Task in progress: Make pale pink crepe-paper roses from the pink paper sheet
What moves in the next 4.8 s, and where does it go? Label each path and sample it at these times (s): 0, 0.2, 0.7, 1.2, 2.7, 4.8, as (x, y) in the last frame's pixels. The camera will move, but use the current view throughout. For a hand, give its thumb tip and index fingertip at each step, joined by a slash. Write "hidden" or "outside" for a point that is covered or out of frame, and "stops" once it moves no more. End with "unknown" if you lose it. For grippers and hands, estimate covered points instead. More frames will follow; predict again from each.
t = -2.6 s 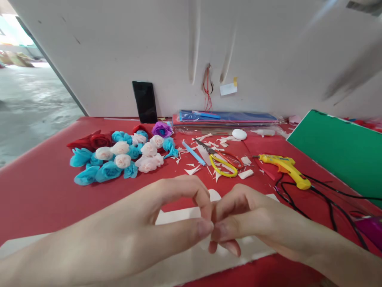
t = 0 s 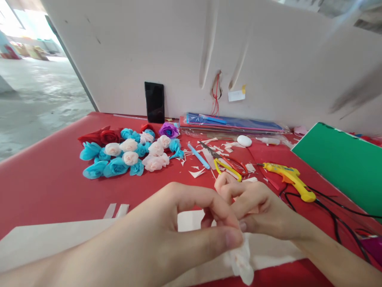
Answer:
pale pink crepe-paper rose on wire stem: (241, 260) (243, 262) (239, 257) (239, 234) (214, 206) hidden
left hand: (236, 233)/(223, 249) (240, 233)/(219, 251) (224, 218)/(216, 247) (228, 195)/(237, 217) (215, 176)/(226, 184) (173, 250)/outside
right hand: (236, 239)/(227, 249) (237, 240)/(226, 251) (238, 235)/(222, 243) (229, 218)/(231, 231) (221, 217)/(226, 239) (216, 260)/(215, 269)

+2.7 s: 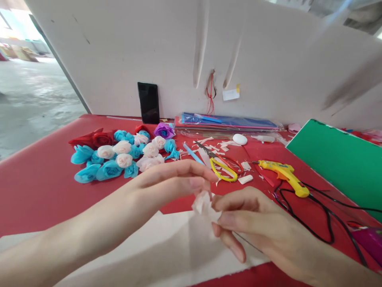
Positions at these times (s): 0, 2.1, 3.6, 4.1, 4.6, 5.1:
pale pink crepe-paper rose on wire stem: (205, 206) hidden (187, 281) (193, 275) (224, 244) (215, 184)
left hand: (207, 176)/(218, 184) (166, 252)/outside (206, 267)/(190, 278) (222, 242)/(199, 282) (217, 222)/(234, 241) (212, 181)/(230, 179)
right hand: (212, 216)/(217, 239) (208, 260)/(208, 269) (197, 249)/(184, 272) (198, 249)/(185, 282) (217, 220)/(207, 251) (209, 191)/(205, 220)

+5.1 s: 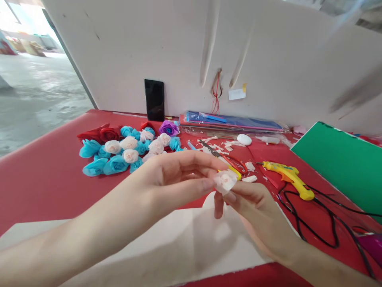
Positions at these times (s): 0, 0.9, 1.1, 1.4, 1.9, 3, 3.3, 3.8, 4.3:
pale pink crepe-paper rose on wire stem: (225, 182) (220, 181) (220, 183) (220, 180) (217, 186) (226, 210) (228, 189) (224, 196) (230, 193)
left hand: (223, 178)/(242, 177) (228, 188)/(224, 177) (229, 188)/(225, 178) (224, 183)/(222, 171) (232, 195)/(233, 204) (247, 215)/(256, 213) (227, 183)/(222, 197) (223, 187)/(204, 222) (236, 194)/(224, 217)
right hand: (218, 188)/(213, 217) (227, 191)/(217, 199) (232, 192)/(225, 200) (234, 189)/(226, 195) (225, 199)/(220, 212) (232, 224)/(232, 229) (224, 194)/(221, 198) (239, 189)/(224, 197) (241, 187)/(230, 195)

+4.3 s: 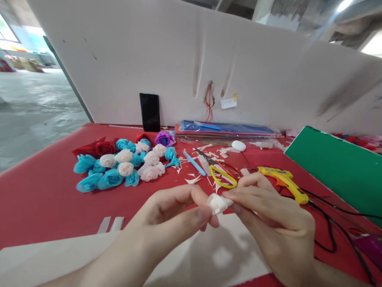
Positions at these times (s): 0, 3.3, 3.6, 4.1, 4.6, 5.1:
pale pink crepe-paper rose on wire stem: (218, 204) (217, 220) (222, 218) (217, 203) (220, 201) (221, 202)
left hand: (221, 206)/(212, 229) (200, 224)/(201, 237) (214, 207)/(209, 239) (227, 198)/(214, 214) (225, 214)/(211, 223) (228, 216)/(210, 226)
right hand: (231, 197)/(218, 206) (211, 248)/(200, 262) (207, 225)/(205, 248) (205, 210)/(202, 206) (203, 219)/(197, 211) (205, 214)/(200, 213)

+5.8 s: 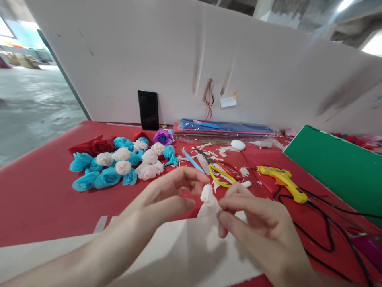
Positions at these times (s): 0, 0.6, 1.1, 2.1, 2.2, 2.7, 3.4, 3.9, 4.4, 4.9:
pale pink crepe-paper rose on wire stem: (208, 200) (200, 219) (199, 224) (199, 228) (199, 222) (200, 228) (201, 242) (206, 218) (210, 199) (211, 204)
left hand: (221, 199)/(214, 207) (210, 196)/(204, 192) (196, 215)/(190, 224) (196, 223)/(190, 239) unknown
right hand: (209, 212)/(207, 228) (201, 219)/(200, 242) (203, 224)/(201, 253) (203, 223)/(201, 255) (207, 218)/(208, 254) (226, 215)/(209, 227) (229, 209)/(209, 225) (205, 218)/(201, 232) (202, 208)/(198, 226) (209, 205)/(201, 212)

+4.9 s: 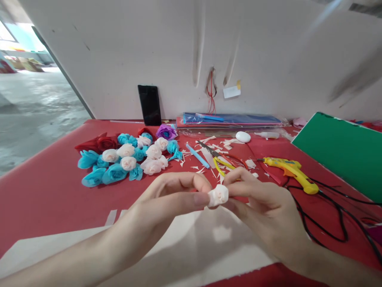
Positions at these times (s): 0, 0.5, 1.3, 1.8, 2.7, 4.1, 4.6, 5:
pale pink crepe-paper rose on wire stem: (218, 196) (220, 191) (219, 197) (230, 186) (206, 213) (210, 240) (204, 246) (212, 257)
left hand: (227, 196)/(214, 210) (228, 200)/(218, 204) (228, 207)/(219, 212) (230, 212)/(221, 222) (213, 204)/(227, 199) unknown
right hand: (215, 197)/(208, 204) (220, 199)/(213, 204) (237, 193)/(223, 198) (238, 184)/(228, 196) (228, 213)/(220, 216) (242, 199)/(236, 232) (238, 213)/(231, 234) (251, 211)/(229, 237)

